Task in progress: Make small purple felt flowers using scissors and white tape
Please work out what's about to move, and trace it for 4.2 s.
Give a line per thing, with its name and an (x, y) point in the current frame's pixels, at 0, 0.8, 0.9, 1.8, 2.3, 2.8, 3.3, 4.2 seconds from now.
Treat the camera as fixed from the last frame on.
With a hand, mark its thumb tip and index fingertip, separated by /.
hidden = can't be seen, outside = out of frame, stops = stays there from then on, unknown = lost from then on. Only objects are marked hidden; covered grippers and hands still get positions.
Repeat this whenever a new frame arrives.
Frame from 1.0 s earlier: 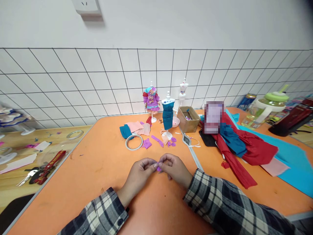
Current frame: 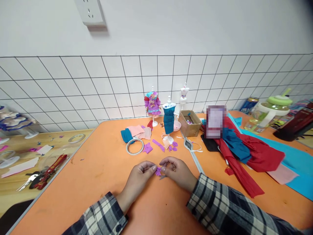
small purple felt flower: (158, 172) (157, 170) (156, 169) (162, 174) (163, 174) (163, 177) (163, 178) (160, 173)
small silver scissors: (163, 176) (163, 176) (166, 175) (169, 172) (171, 170) hidden hidden hidden
left hand: (157, 167)/(157, 171) (157, 168)/(158, 170) (156, 167)/(157, 169) (157, 172)/(159, 169) (160, 176)/(163, 175) (161, 177)/(162, 177) (159, 177)/(162, 175) (159, 172)/(159, 175)
right hand: (161, 169)/(161, 167) (164, 172)/(164, 168) (169, 175)/(166, 169) (162, 174)/(163, 177) (172, 171)/(170, 168) (165, 174)/(165, 175) (164, 176)/(164, 177) (162, 173)/(160, 174)

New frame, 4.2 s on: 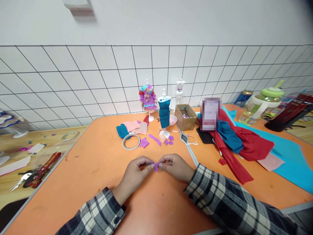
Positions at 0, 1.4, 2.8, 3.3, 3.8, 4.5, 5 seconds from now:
small purple felt flower: (156, 166) (157, 167) (159, 172) (158, 172) (158, 173) (160, 161) (156, 165)
left hand: (155, 165)/(155, 168) (156, 167)/(156, 170) (157, 174)/(158, 175) (153, 171)/(157, 173) (152, 171)/(156, 174) (155, 165)/(156, 160) (155, 163)/(154, 166)
right hand: (158, 166)/(157, 167) (157, 168)/(158, 169) (162, 169)/(160, 167) (161, 170)/(161, 172) (158, 171)/(160, 173) (160, 160)/(159, 164) (160, 158)/(157, 160)

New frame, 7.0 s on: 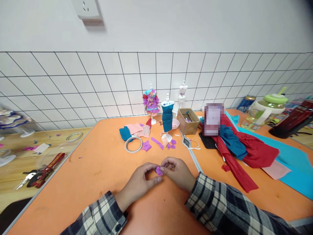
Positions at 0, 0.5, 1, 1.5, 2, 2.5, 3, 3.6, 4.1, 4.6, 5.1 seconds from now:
small purple felt flower: (159, 171) (153, 165) (149, 162) (158, 172) (178, 141) (177, 147) stops
small silver scissors: hidden (172, 166) (169, 166) (168, 162) (168, 162) (168, 162) (172, 165) (173, 157) stops
wide purple felt piece: (147, 146) (147, 146) (147, 146) (147, 146) (147, 146) (147, 146) (146, 146) (162, 162) (168, 172) (165, 174) (159, 171)
left hand: (162, 177)/(162, 172) (156, 166)/(156, 167) (152, 162)/(152, 165) (161, 174)/(161, 175) (156, 169)/(157, 164) (150, 164)/(153, 162) (145, 152)/(146, 149) (156, 156)/(154, 162) (165, 181)/(158, 185) (168, 195)/(173, 190) (160, 177)/(167, 171)
right hand: (160, 170)/(161, 170) (175, 163)/(166, 161) (176, 168)/(171, 166) (160, 173)/(160, 170) (181, 143)/(179, 144) (182, 149)/(180, 148) (175, 168)/(171, 167) (169, 163)/(167, 146) (169, 161)/(166, 162) (163, 163)/(163, 162) (179, 150)/(176, 148)

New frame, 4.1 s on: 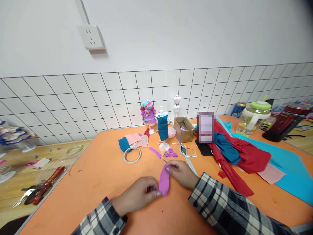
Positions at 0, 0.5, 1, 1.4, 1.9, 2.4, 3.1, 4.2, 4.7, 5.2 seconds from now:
wide purple felt piece: (164, 180) (162, 183) (155, 180) (154, 186) (143, 171) (139, 168) stops
long white tape strip: (191, 155) (191, 155) (192, 156) (192, 156) (190, 156) (178, 166) (159, 187) (186, 164) (175, 168) (182, 165)
left hand: (162, 190)/(155, 195) (166, 205)/(170, 199) (158, 186)/(164, 180) (152, 186)/(160, 181) (143, 169)/(146, 161) (152, 175)/(157, 174) (158, 187)/(155, 182) (154, 178)/(156, 182) (157, 181)/(161, 191) (160, 187)/(164, 192)
right hand: (167, 170)/(163, 171) (162, 173)/(161, 171) (176, 159)/(173, 157) (198, 156)/(197, 155) (195, 154)/(195, 155) (182, 161)/(181, 161) (171, 176)/(171, 179) (182, 169)/(172, 176) (178, 172)/(165, 171) (190, 155)/(185, 157)

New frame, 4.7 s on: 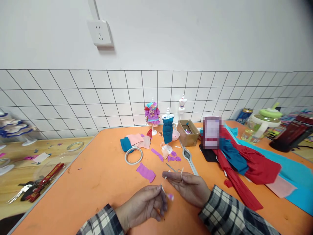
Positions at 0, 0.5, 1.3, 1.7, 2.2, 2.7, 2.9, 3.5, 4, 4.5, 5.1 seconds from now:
long white tape strip: (181, 174) (186, 170) (188, 165) (186, 165) stops
short white tape strip: hidden hidden hidden hidden (192, 160) (157, 178) (157, 175) (158, 176) (159, 177) (160, 175) (163, 178)
left hand: (161, 187)/(165, 198) (164, 194)/(168, 199) (198, 186)/(191, 173) (197, 188)/(190, 174) (181, 178)/(182, 181) (154, 175)/(155, 176) (154, 174)/(155, 179) (153, 172)/(154, 180) (155, 173)/(155, 180) (154, 173)/(155, 172) (160, 181)/(163, 181)
right hand: (184, 179)/(170, 177) (195, 160)/(189, 161) (196, 157)/(194, 154) (192, 160)/(189, 160) (192, 161)/(191, 160) (159, 179)/(161, 182) (161, 178)/(162, 180) (164, 175)/(160, 173) (165, 173)/(164, 175) (163, 175)/(166, 178) (166, 177)/(165, 178)

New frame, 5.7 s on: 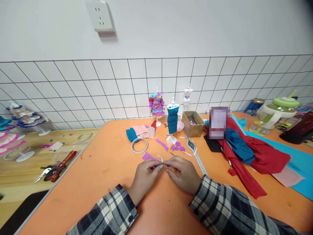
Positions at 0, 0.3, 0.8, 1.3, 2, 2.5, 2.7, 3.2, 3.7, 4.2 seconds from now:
short white tape strip: (161, 159) (161, 158) (163, 160) (162, 158) (161, 161) (163, 164) (164, 163) (165, 163) (165, 163) (173, 161)
left hand: (161, 165)/(165, 166) (160, 166)/(163, 166) (161, 167)/(165, 167) (159, 165)/(162, 165) (159, 165)/(163, 164) (163, 168)/(166, 170) (163, 169)/(166, 169) (165, 170)/(168, 169) (163, 172)/(167, 171) (162, 176)/(164, 178)
right hand: (168, 170)/(163, 165) (169, 169)/(162, 166) (169, 167)/(163, 164) (168, 172)/(160, 163) (170, 166)/(163, 159) (169, 167)/(167, 168) (169, 168)/(167, 168) (169, 169)/(168, 170) (169, 171)/(168, 170) (175, 157)/(177, 157)

